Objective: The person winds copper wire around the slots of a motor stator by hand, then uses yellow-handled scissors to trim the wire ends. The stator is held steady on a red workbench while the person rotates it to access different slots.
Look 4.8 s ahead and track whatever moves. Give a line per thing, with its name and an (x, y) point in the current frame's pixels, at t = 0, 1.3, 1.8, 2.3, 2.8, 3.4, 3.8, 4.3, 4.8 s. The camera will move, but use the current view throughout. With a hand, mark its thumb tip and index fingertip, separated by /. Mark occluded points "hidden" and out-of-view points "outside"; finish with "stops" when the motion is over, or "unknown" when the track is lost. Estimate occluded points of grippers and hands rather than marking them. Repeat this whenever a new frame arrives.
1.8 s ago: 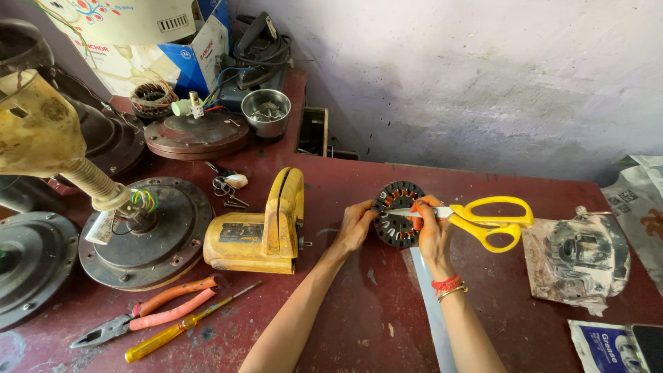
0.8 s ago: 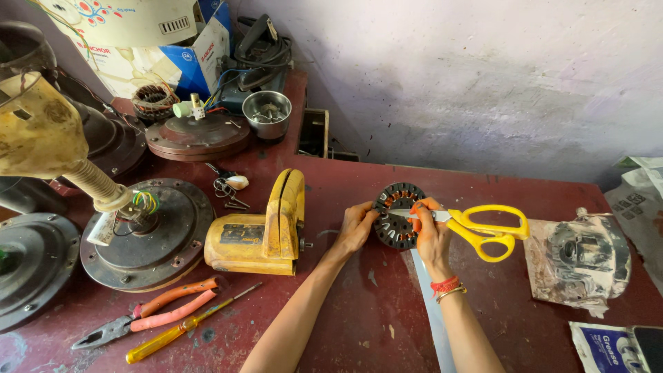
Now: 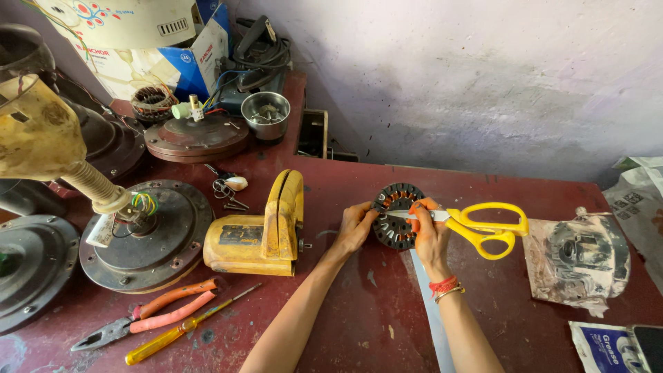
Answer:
yellow-handled scissors: (450, 217) (453, 216) (454, 212) (459, 212) (460, 214) (460, 216) (455, 216) (515, 211) (476, 255)
left hand: (375, 209)/(379, 213) (374, 207)/(379, 212) (376, 210)/(379, 213) (377, 210)/(380, 216) (381, 210)/(381, 214) (381, 212)/(382, 210) stops
right hand: (420, 206)/(411, 214) (421, 205)/(412, 213) (423, 202)/(413, 211) (427, 202)/(418, 211) (428, 203)/(419, 213) (428, 204)/(419, 213) (424, 204)/(414, 210) (481, 200)/(474, 204) (479, 267)/(489, 266)

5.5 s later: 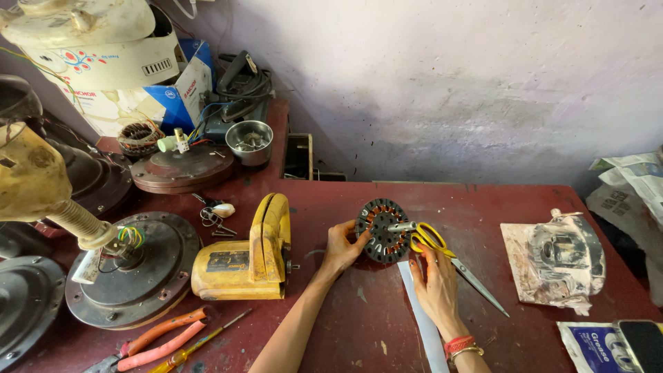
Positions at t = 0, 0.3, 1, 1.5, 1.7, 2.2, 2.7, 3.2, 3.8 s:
right hand: (412, 263)/(421, 245) (412, 265)/(420, 244) (410, 268)/(419, 245) (410, 268)/(419, 246) (410, 269)/(420, 246) (410, 269)/(419, 247) (410, 269)/(420, 247) (410, 252)/(422, 229) (394, 251)/(422, 217)

